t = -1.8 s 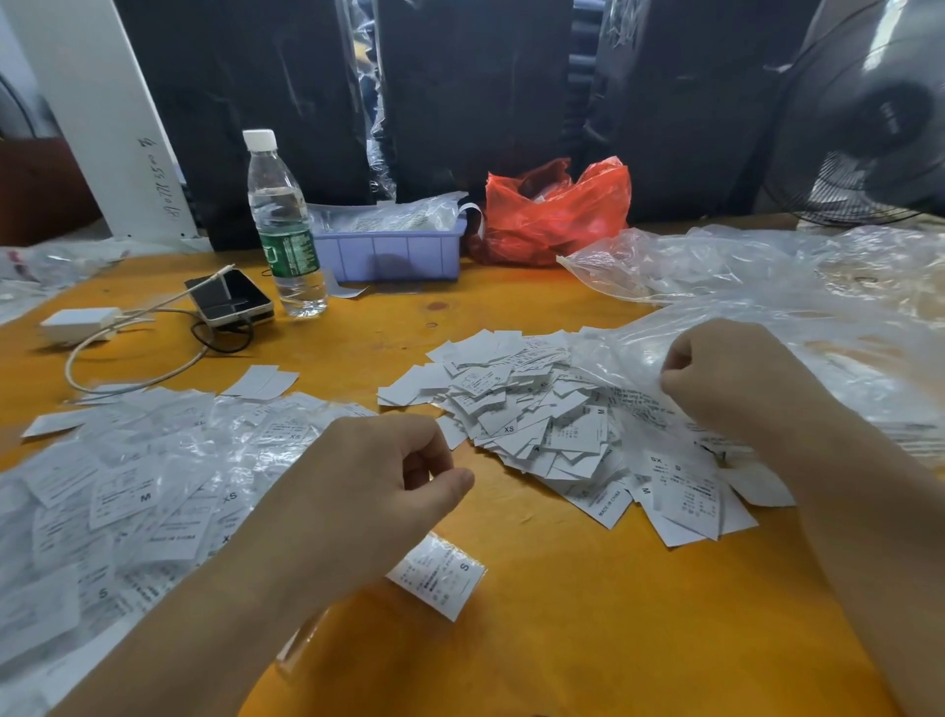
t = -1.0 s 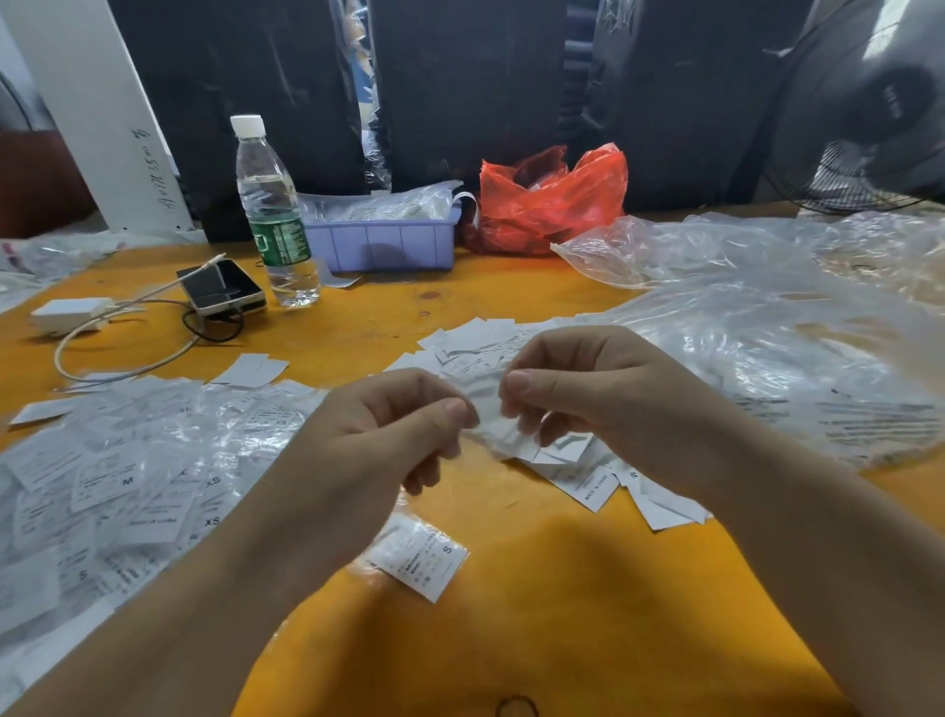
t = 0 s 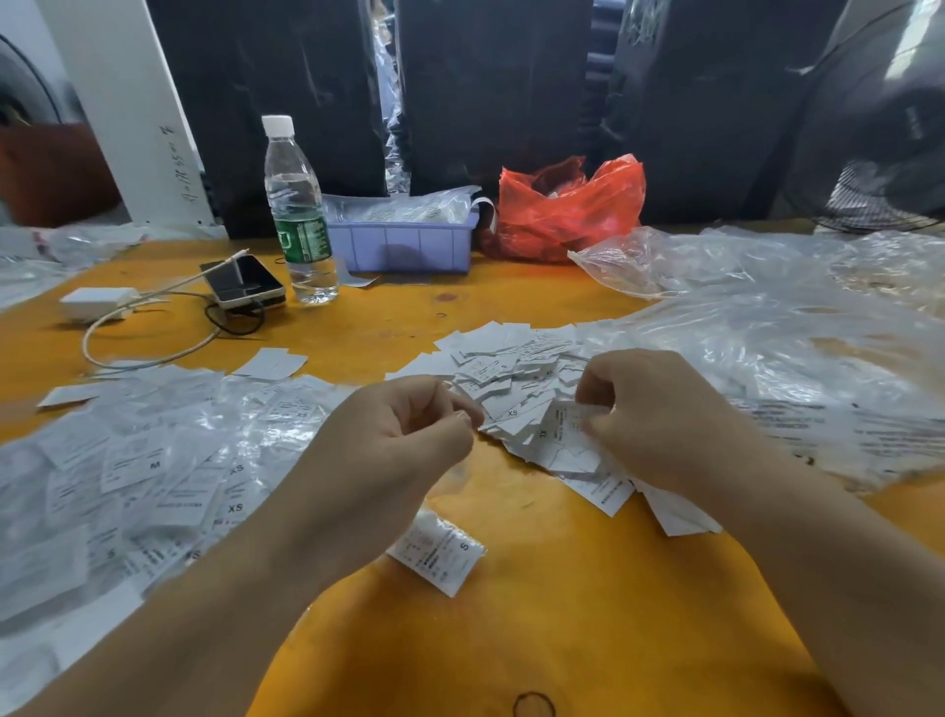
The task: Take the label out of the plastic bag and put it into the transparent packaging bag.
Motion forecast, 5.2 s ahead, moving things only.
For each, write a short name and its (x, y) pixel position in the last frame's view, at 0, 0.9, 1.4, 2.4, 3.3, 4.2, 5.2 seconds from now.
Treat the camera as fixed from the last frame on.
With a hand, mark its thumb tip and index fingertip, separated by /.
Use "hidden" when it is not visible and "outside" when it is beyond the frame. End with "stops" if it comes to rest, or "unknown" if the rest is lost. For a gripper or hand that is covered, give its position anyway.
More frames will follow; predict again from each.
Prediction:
small clear packaging bag: (455, 436) (487, 435) (497, 419) (463, 411) (472, 418) (465, 411) (473, 417)
white XL size label: (579, 429) (524, 417) (515, 390) (536, 383) (528, 418) (548, 370) (542, 386)
left hand: (465, 429)/(450, 451) (525, 448)/(506, 468) (525, 444)/(515, 430) (483, 393)/(482, 417) (490, 399)/(491, 418) (487, 400)/(485, 404) (495, 404)/(491, 413)
right hand: (598, 405)/(576, 401) (517, 447)/(485, 417) (521, 402)/(519, 411) (544, 383)/(522, 386) (529, 404)/(508, 410) (549, 364)/(528, 368) (543, 379)/(521, 389)

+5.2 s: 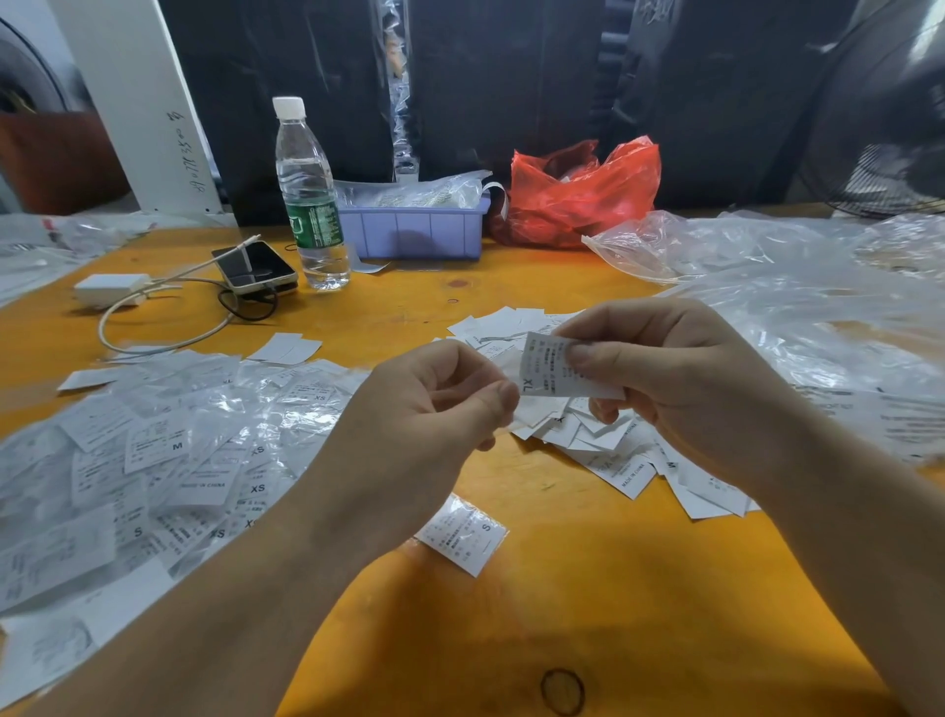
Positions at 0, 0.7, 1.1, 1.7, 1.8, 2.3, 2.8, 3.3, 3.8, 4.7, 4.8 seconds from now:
small clear packaging bag: (499, 396) (499, 395) (497, 392) (500, 410) (496, 400) (491, 413) (487, 421) (485, 419) (431, 430) hidden hidden
white XL size label: (567, 367) (562, 376) (562, 382) (536, 414) (526, 400) (490, 413) (484, 422) (482, 422) hidden hidden hidden
left hand: (523, 383)/(517, 392) (504, 382)/(522, 397) (500, 369)/(516, 385) (515, 382)/(519, 411) (503, 365)/(513, 391) (521, 387)/(521, 406) (550, 405)/(536, 418) (499, 395)/(496, 370) (447, 417)/(453, 376) (622, 471)/(591, 402) (617, 455)/(605, 421)
right hand: (567, 359)/(546, 369) (563, 364)/(539, 374) (560, 369)/(539, 374) (546, 404)/(517, 369) (553, 381)/(536, 363) (538, 409)/(529, 408) (518, 417)/(515, 422) (526, 418)/(531, 426) (632, 339)/(632, 323) (636, 389)/(666, 361) (643, 377)/(673, 360)

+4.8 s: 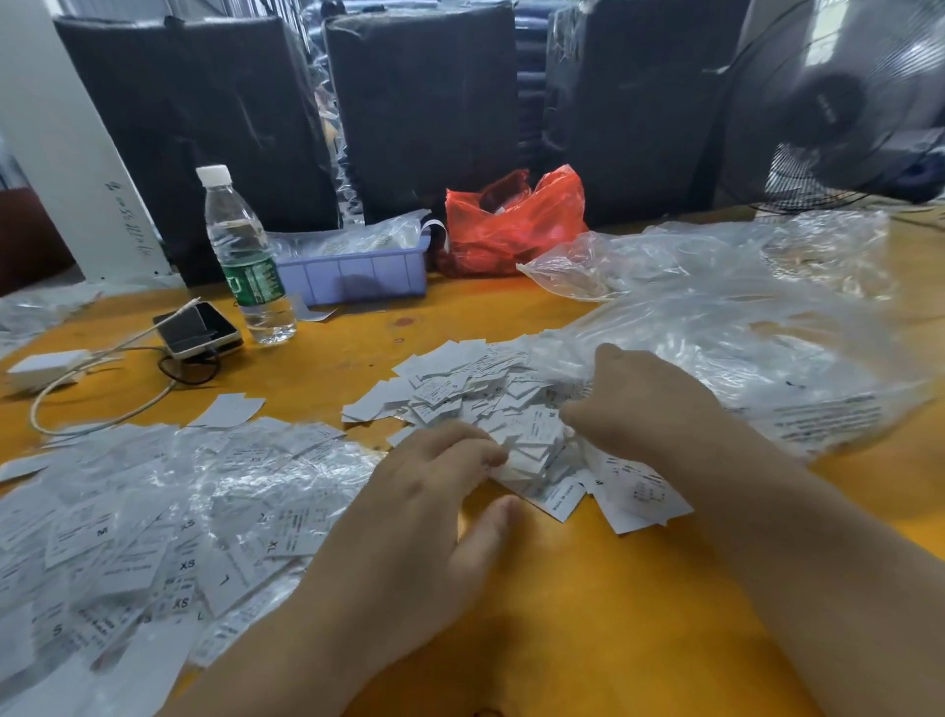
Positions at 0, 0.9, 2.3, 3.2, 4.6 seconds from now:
small clear packaging bag: hidden (544, 319) (444, 413) (443, 411) (460, 446)
white XS size label: hidden (465, 451) (431, 462) (413, 467) (422, 475)
spare clear packaging bag: hidden hidden (452, 394) (497, 344) hidden
left hand: (528, 485)/(522, 451) (455, 431)/(459, 430) (441, 425)/(454, 444) (434, 434)/(436, 461) (456, 449)/(457, 463)
right hand: (571, 398)/(597, 379) (543, 315)/(539, 299) (455, 422)/(439, 382) (513, 350)/(529, 335) (487, 364)/(475, 377)

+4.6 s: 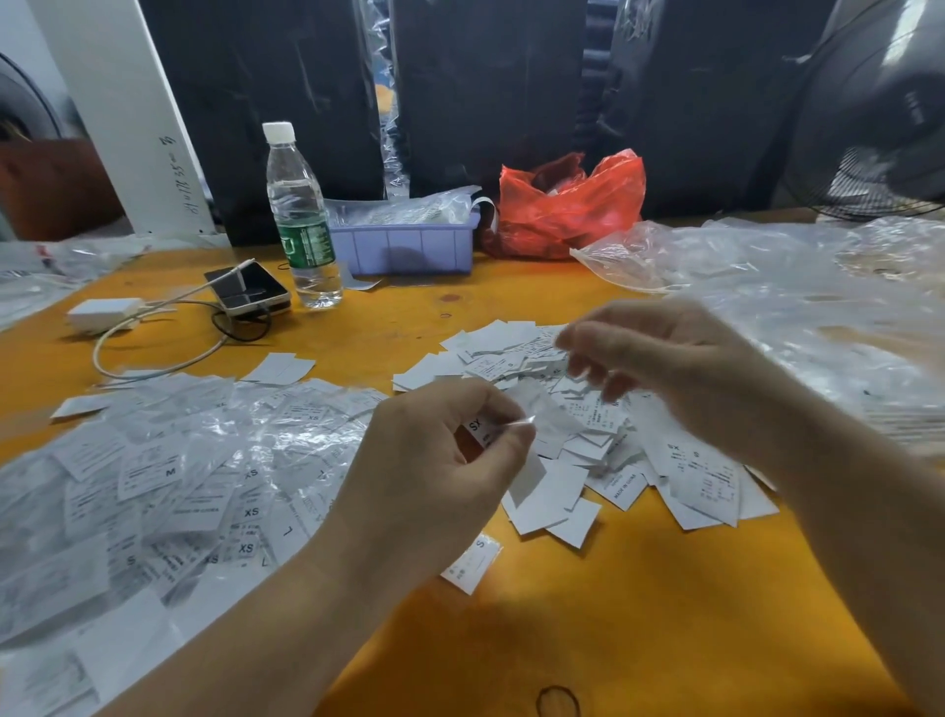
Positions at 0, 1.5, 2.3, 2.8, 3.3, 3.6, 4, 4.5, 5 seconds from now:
small clear packaging bag: (540, 421) (522, 388) (507, 399) (520, 404) (516, 388) (513, 365) (504, 390) (480, 389) (472, 378)
white XS size label: (499, 446) (455, 388) (478, 402) (509, 450) (498, 422) (510, 441) (485, 404) (494, 392) (561, 330)
left hand: (535, 423)/(537, 438) (477, 393)/(458, 352) (496, 398)/(511, 393) (528, 440)/(538, 443) (511, 401)/(520, 419) (534, 426)/(543, 433) (504, 392)/(508, 405) (507, 404)/(498, 403) (489, 395)/(471, 380)
right hand: (580, 339)/(555, 353) (528, 400)/(534, 409) (518, 440)/(508, 442) (522, 429)/(509, 391) (527, 403)/(500, 404) (538, 388)/(533, 395) (505, 412)/(495, 412) (530, 389)/(523, 402) (588, 328)/(584, 336)

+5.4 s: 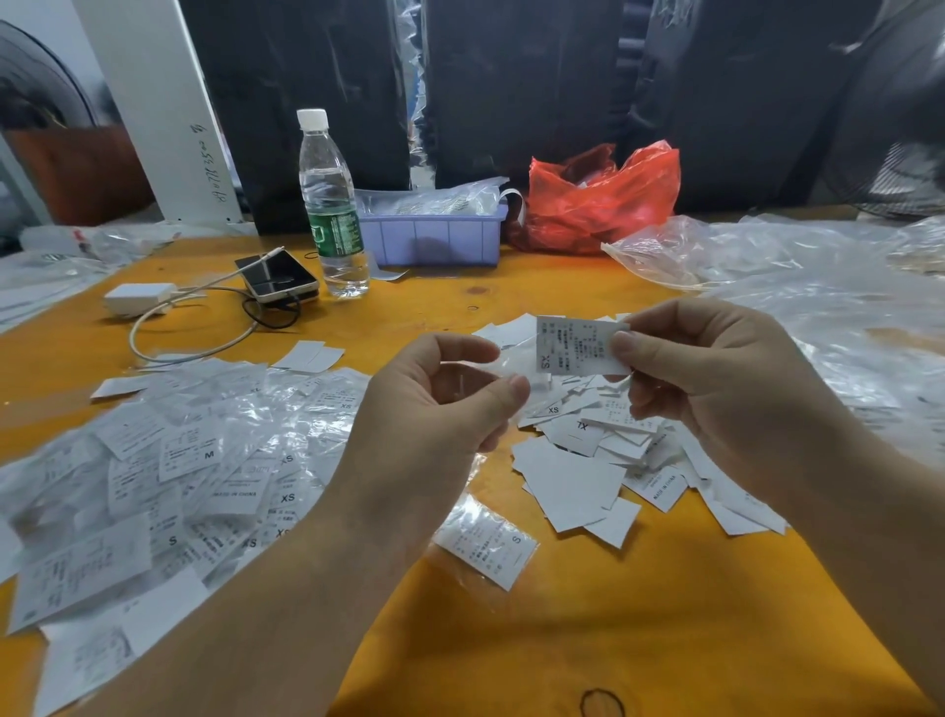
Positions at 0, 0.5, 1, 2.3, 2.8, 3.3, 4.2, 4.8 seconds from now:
small clear packaging bag: (509, 362) (507, 361) (500, 371) (513, 399) (514, 406) (495, 408) hidden hidden
white XS size label: (582, 346) (579, 347) (567, 365) (525, 400) (518, 408) (487, 411) hidden hidden
left hand: (535, 380)/(509, 349) (534, 391)/(510, 343) (520, 371)/(503, 347) (535, 395)/(514, 362) (542, 403)/(520, 364) (518, 421)/(499, 359) (625, 544)/(614, 463) (571, 455)/(581, 464)
right hand: (607, 344)/(609, 346) (608, 340)/(607, 346) (597, 351)/(597, 360) (570, 398)/(563, 403) (580, 420)/(558, 388) (574, 411)/(573, 402) (628, 378)/(620, 356) (749, 373)/(727, 380)

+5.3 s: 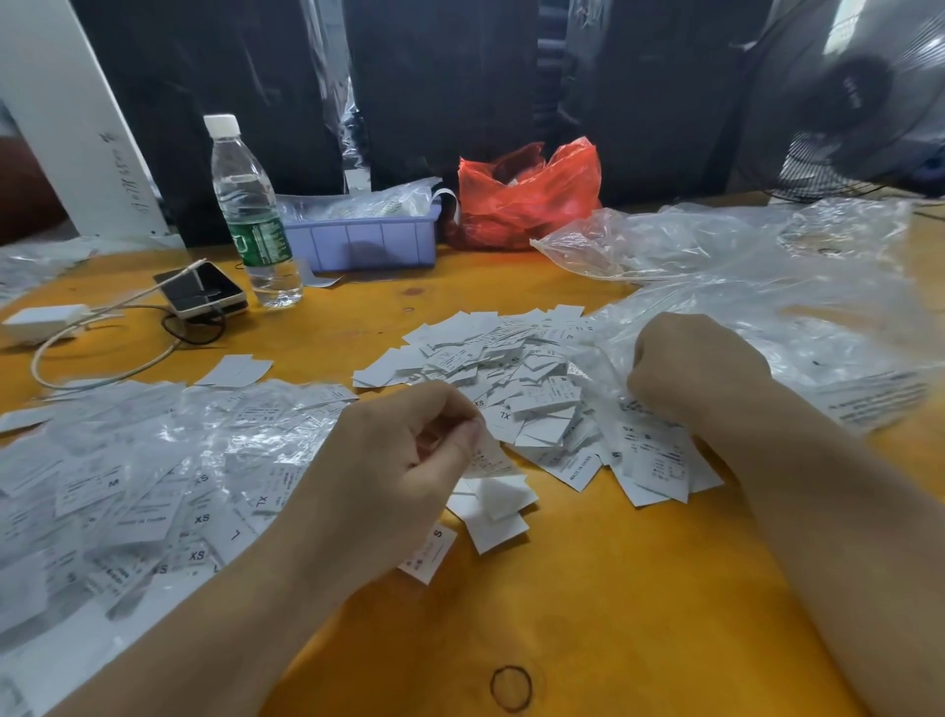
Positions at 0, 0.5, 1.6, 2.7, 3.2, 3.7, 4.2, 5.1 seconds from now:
small clear packaging bag: (613, 362) (580, 314) (465, 418) (430, 385) (435, 391) (449, 417) stops
white M size label: (484, 454) (487, 457) (470, 451) (451, 416) (488, 344) (468, 338) (462, 347) (463, 325)
left hand: (473, 422)/(492, 439) (460, 403)/(475, 416) (422, 402)/(459, 415) (404, 364)/(415, 382) (413, 370)/(416, 376) (440, 381)/(441, 399) stops
right hand: (654, 373)/(642, 371) (613, 322)/(612, 328) (481, 407)/(472, 367) (473, 435)/(461, 428) (486, 389)/(471, 375) (492, 371)/(460, 372) (488, 374)/(472, 384) (486, 370)/(465, 371)

